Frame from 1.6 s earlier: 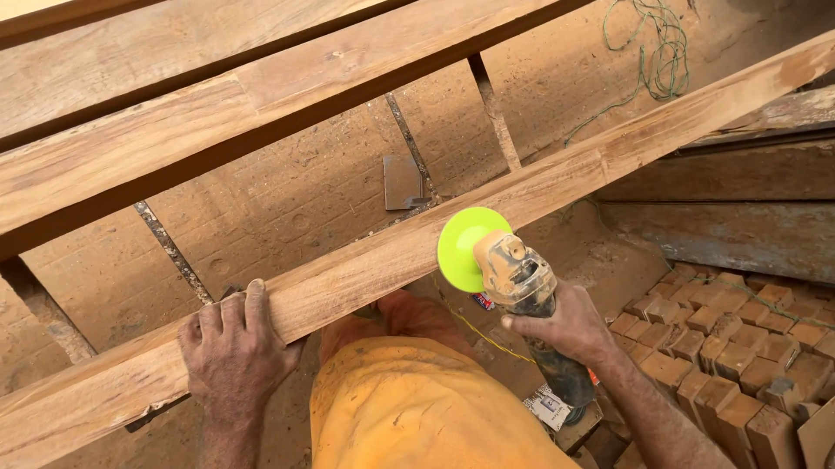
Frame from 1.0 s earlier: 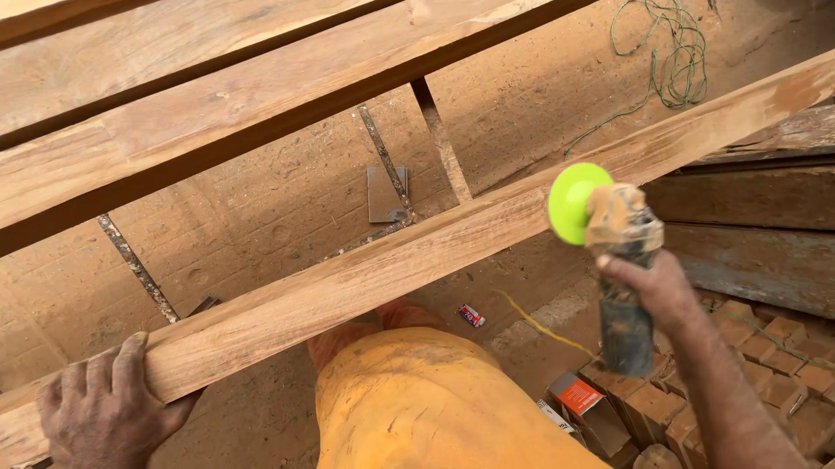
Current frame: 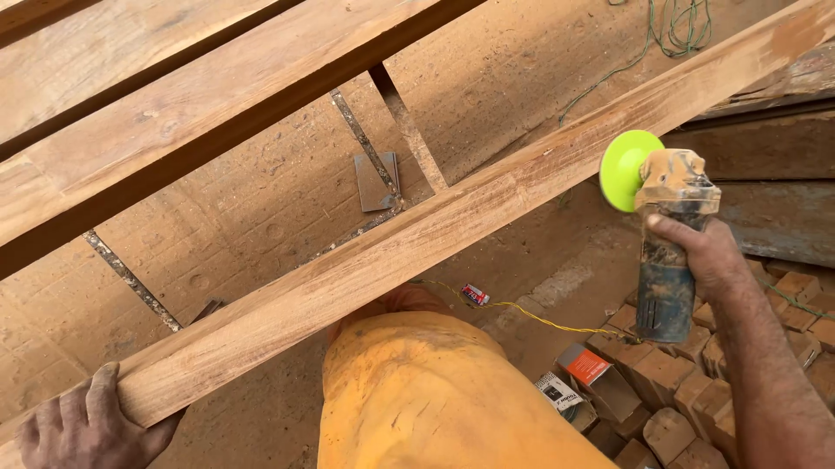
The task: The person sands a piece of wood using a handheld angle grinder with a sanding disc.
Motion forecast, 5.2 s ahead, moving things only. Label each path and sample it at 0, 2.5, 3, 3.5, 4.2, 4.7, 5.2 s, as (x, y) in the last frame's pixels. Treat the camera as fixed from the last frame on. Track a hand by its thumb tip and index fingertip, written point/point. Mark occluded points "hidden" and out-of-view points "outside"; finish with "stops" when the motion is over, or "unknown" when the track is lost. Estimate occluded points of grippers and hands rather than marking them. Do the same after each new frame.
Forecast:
angle grinder with green disc: (669, 224) (516, 306) (517, 302) (554, 259) (698, 177) (720, 35) outside
wide wooden plank with filler patches: (424, 232) hidden hidden (437, 128) (437, 72) (463, 72) (491, 72)
right hand: (648, 226)/(655, 235) (520, 298)/(497, 304) (518, 301)/(497, 305) (564, 253)/(532, 263) (733, 175)/(674, 177) (707, 49)/(702, 43) outside/(704, 19)

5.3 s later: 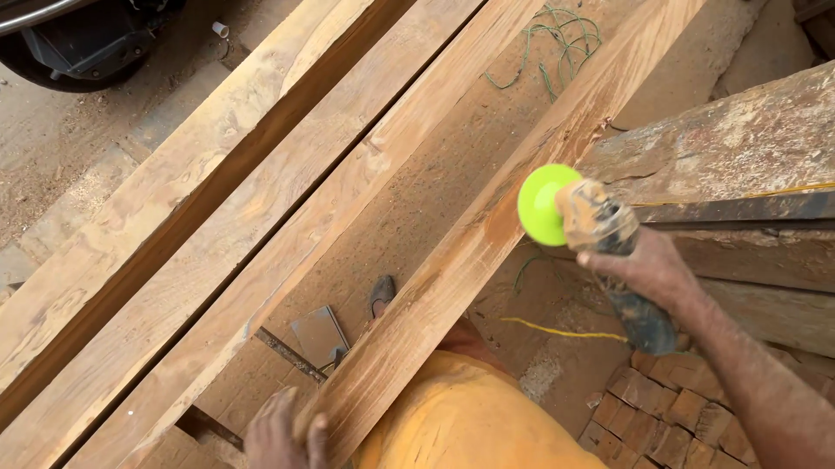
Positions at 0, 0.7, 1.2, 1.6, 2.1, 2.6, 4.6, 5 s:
angle grinder with green disc: (607, 248) (680, 241) (706, 220) (677, 256) (674, 269) (652, 275) (618, 278) (657, 210)
wide wooden plank with filler patches: (457, 267) (498, 251) (494, 247) (491, 260) (493, 268) (480, 275) hidden (450, 267)
left hand: (317, 422)/(287, 400) (378, 418)/(339, 373) (377, 409)/(336, 367) (380, 413)/(340, 367) (380, 418)/(343, 370) (377, 428)/(334, 380) unknown
right hand: (589, 261)/(605, 240) (659, 267)/(680, 237) (676, 248)/(697, 231) (664, 271)/(685, 252) (655, 292)/(677, 263) (637, 292)/(659, 269) (597, 296)/(614, 262) (626, 223)/(648, 204)

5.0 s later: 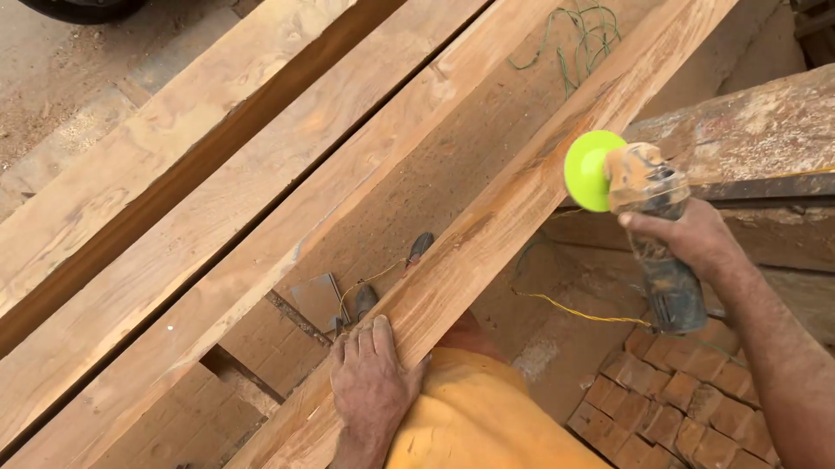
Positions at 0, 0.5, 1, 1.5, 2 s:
angle grinder with green disc: (650, 215) (624, 205) (576, 301) (605, 285) hidden
wide wooden plank with filler patches: (476, 254) (454, 267) (451, 271) (466, 283) (347, 434)
left hand: (425, 357)/(377, 313) (421, 365)/(372, 314) (422, 361)/(374, 311) (429, 392)/(381, 346) outside
right hand: (627, 223)/(641, 212) (599, 217)/(620, 211) (563, 323)/(577, 282) (591, 291)/(606, 276) unknown

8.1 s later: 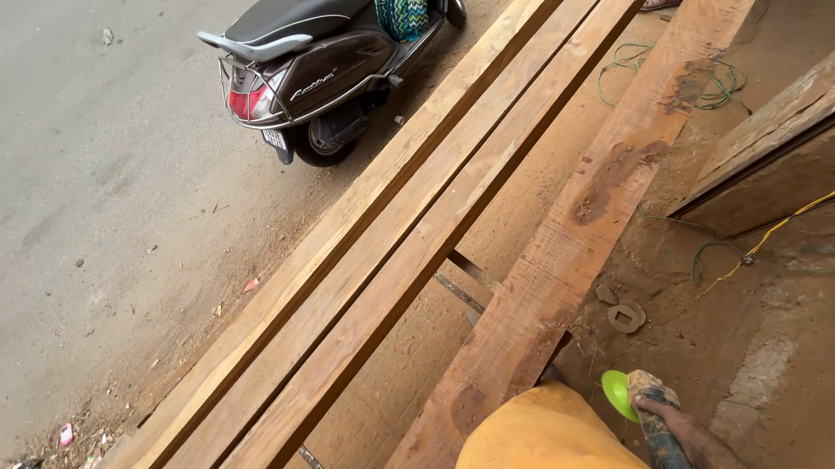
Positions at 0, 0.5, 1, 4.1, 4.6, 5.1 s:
angle grinder with green disc: (650, 410) (607, 423) (638, 444) hidden outside outside
wide wooden plank with filler patches: (561, 261) (561, 261) (468, 332) outside outside outside
right hand: (639, 401)/(644, 420) (598, 411)/(601, 432) (627, 425)/(627, 444) unknown

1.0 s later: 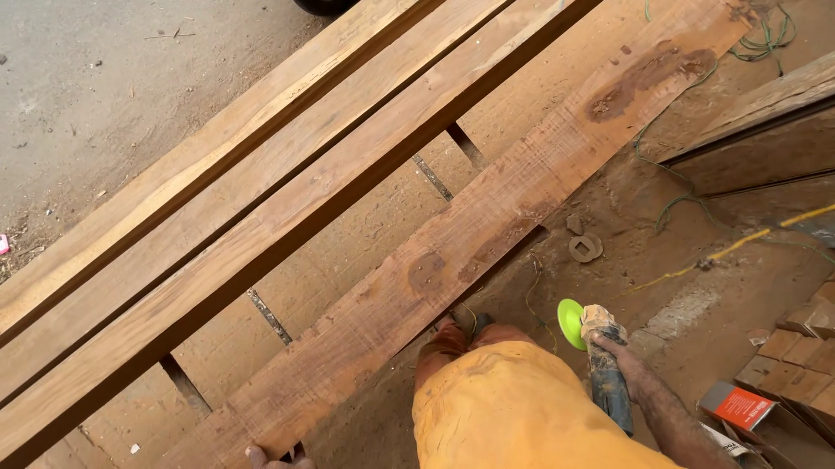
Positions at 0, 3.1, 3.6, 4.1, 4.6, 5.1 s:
angle grinder with green disc: (601, 354) hidden outside outside outside outside
wide wooden plank with filler patches: (457, 248) outside outside stops
left hand: (251, 448)/(259, 444) outside outside outside outside outside

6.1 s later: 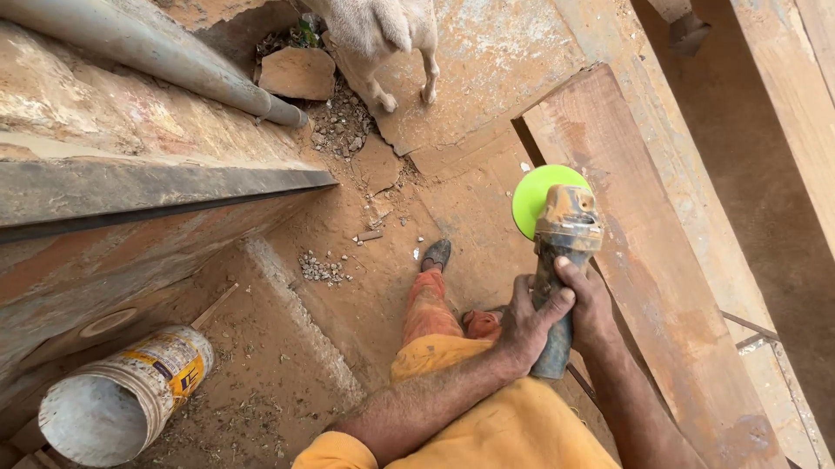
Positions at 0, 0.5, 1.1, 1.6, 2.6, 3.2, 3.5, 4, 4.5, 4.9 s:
angle grinder with green disc: (561, 254) (572, 281) (562, 301) (632, 447) (557, 264) (571, 296) (521, 212) (573, 344) (568, 309) (571, 289)
left hand: (567, 289)/(544, 276) (573, 317)/(547, 297) (564, 337)/(541, 318) outside/(595, 447) (540, 281)/(535, 277) (555, 318)/(548, 316) (517, 238)/(521, 252) (564, 376)/(553, 370) (561, 339)/(552, 338) (555, 307)/(551, 308)
right hand: (562, 253)/(547, 248) (568, 280)/(553, 268) (560, 305)/(541, 304) (631, 453)/(607, 433) (548, 253)/(533, 250) (565, 293)/(548, 292) (519, 215)/(512, 224) (567, 350)/(548, 344) (561, 309)/(544, 306) (562, 282)/(547, 280)

